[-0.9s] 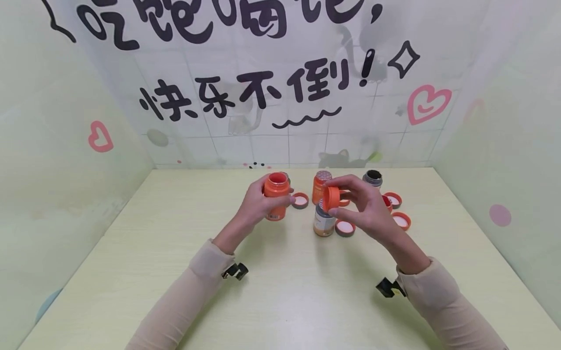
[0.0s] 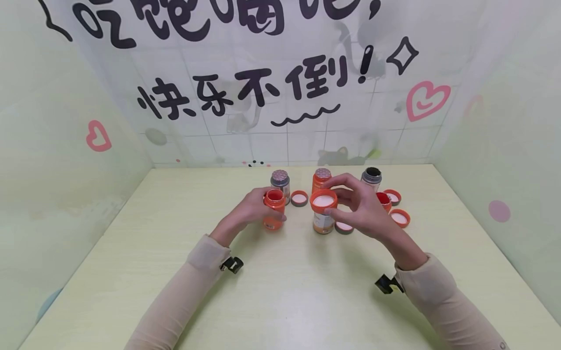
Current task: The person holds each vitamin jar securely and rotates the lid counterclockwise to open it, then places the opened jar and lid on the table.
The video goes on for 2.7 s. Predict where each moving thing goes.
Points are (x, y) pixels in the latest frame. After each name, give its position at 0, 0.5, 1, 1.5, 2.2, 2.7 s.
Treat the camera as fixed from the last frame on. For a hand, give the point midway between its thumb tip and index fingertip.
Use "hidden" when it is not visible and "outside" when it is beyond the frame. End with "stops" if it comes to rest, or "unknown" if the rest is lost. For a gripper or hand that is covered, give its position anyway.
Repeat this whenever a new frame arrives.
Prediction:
orange jar lid: (323, 200) (323, 200) (321, 203) (305, 202) (294, 211) hidden
left hand: (275, 206) (274, 208) (262, 210) (245, 176) (237, 165) (238, 166)
right hand: (317, 198) (315, 199) (309, 202) (292, 205) (282, 213) (281, 221)

